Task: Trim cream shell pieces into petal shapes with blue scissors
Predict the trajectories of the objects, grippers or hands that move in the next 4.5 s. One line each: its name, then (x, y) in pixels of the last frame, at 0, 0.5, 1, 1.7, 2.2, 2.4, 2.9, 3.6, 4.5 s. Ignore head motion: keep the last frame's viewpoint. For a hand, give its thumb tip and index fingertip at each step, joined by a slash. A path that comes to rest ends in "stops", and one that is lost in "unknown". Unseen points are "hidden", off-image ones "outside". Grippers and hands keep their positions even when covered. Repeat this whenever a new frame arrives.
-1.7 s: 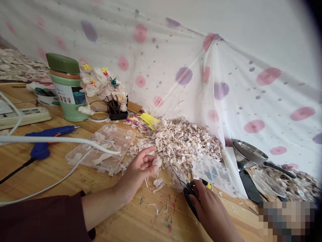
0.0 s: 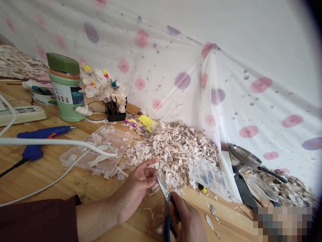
blue-handled scissors: (169, 204) (168, 204) (167, 205) (168, 205) (183, 206) (182, 208) (182, 207) (177, 209) (170, 208)
cream petal-shaped shell piece: (158, 174) (158, 174) (158, 175) (158, 175) (163, 210) (163, 211) (164, 206) (158, 180) (158, 175)
left hand: (161, 177)/(158, 161) (161, 178)/(159, 162) (161, 178)/(159, 163) (161, 177)/(158, 161) (167, 217)/(173, 186) (165, 221)/(176, 192) (168, 215)/(172, 182) (162, 182)/(160, 160) (160, 178)/(160, 155)
right hand: (165, 215)/(166, 196) (167, 211)/(165, 193) (163, 217)/(164, 192) (164, 218)/(164, 194) (169, 214)/(172, 193) (166, 216)/(169, 196) (165, 218)/(171, 195) (164, 223)/(167, 204) (159, 226)/(163, 208)

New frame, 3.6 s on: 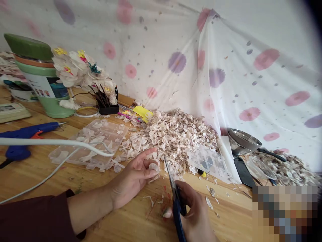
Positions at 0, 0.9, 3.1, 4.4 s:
blue-handled scissors: (175, 196) (169, 195) (178, 184) (185, 191)
cream petal-shaped shell piece: (154, 169) (154, 165) (159, 170) (166, 199)
left hand: (158, 171)/(157, 150) (155, 167)/(156, 144) (160, 172)/(158, 150) (166, 206)/(168, 166)
right hand: (163, 209)/(166, 191) (158, 212)/(162, 195) (166, 195)/(169, 183) (170, 195)/(175, 178)

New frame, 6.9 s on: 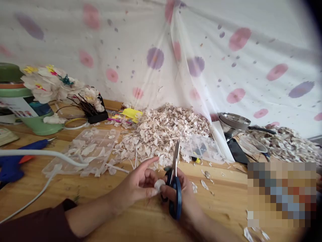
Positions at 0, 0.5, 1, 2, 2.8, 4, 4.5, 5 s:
blue-handled scissors: (174, 179) (172, 182) (166, 184) (171, 185) (178, 182) (174, 179) stops
cream petal-shaped shell piece: (159, 185) (158, 185) (155, 181) (139, 154) hidden hidden hidden hidden
left hand: (159, 192)/(158, 158) (158, 188)/(157, 157) (154, 180)/(155, 158) (135, 155)/(133, 137) (123, 121)/(128, 121) (154, 112)/(153, 111) (149, 117)/(145, 114) (172, 100)/(173, 100)
right hand: (159, 188)/(165, 173) (157, 190)/(163, 172) (150, 192)/(158, 176) (162, 195)/(163, 182) (169, 187)/(168, 175) (167, 184)/(166, 173) (166, 185)/(165, 174) (166, 187)/(165, 174)

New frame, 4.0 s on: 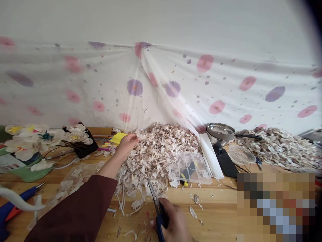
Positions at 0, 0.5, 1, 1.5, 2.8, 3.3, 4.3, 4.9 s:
blue-handled scissors: (158, 212) (158, 212) (159, 209) (157, 209) (154, 209) (154, 209) (156, 209) (162, 206)
small cream shell fragment: hidden hidden hidden hidden hidden hidden (158, 156) (142, 164)
left hand: (139, 137)/(138, 136) (137, 141)/(133, 138) (153, 125)/(156, 123) (149, 140)/(151, 140) (161, 154)/(166, 154) (158, 151)/(162, 154) (158, 154)/(159, 154) (145, 167)/(143, 164)
right hand: (150, 221)/(152, 205) (149, 222)/(151, 205) (149, 224)/(152, 205) (149, 225)/(151, 203) (147, 224)/(150, 207) (147, 225)/(149, 209) (148, 225)/(151, 213) (154, 216)/(155, 206)

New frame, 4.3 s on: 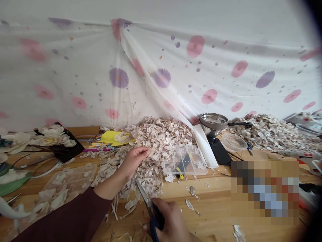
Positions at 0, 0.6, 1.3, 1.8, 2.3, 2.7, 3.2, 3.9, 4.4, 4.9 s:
blue-handled scissors: (150, 209) (157, 204) (157, 201) (157, 200) (157, 203) (166, 199) (171, 191) (172, 190) (167, 194) (161, 199)
small cream shell fragment: (150, 152) (133, 163) hidden hidden hidden hidden hidden hidden hidden hidden
ragged cream shell piece: hidden hidden hidden hidden (135, 152) (147, 178) (156, 194) (156, 198) stops
left hand: (150, 151)/(151, 150) (135, 165)/(133, 162) (135, 143)/(137, 143) (136, 149)/(142, 147) (135, 152)/(134, 151) (146, 180)/(144, 175) (147, 193)/(151, 197) (149, 208)/(157, 210) (148, 199)/(152, 191) (149, 197)/(153, 192)
right hand: (141, 228)/(145, 214) (148, 217)/(149, 205) (147, 217)/(149, 206) (148, 216)/(150, 204) (148, 216)/(149, 205) (154, 203)/(158, 190) (158, 194)/(164, 186) (159, 197)/(164, 186) (151, 207)/(161, 184) (151, 206)/(155, 189)

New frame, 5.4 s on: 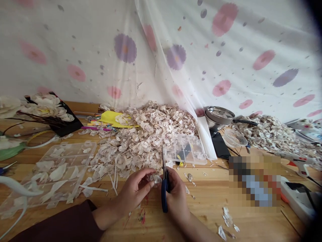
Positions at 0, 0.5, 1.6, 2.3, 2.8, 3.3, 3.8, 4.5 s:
ragged cream shell piece: (154, 179) (155, 183) (153, 181) (156, 184) (156, 181) (155, 185) (154, 175) (153, 180)
left hand: (151, 182)/(155, 172) (151, 188)/(158, 178) (150, 174)/(148, 183) (145, 183)/(155, 186) (147, 193)/(156, 182) (154, 182)/(155, 172) (152, 177)/(151, 168) (154, 180)/(151, 174)

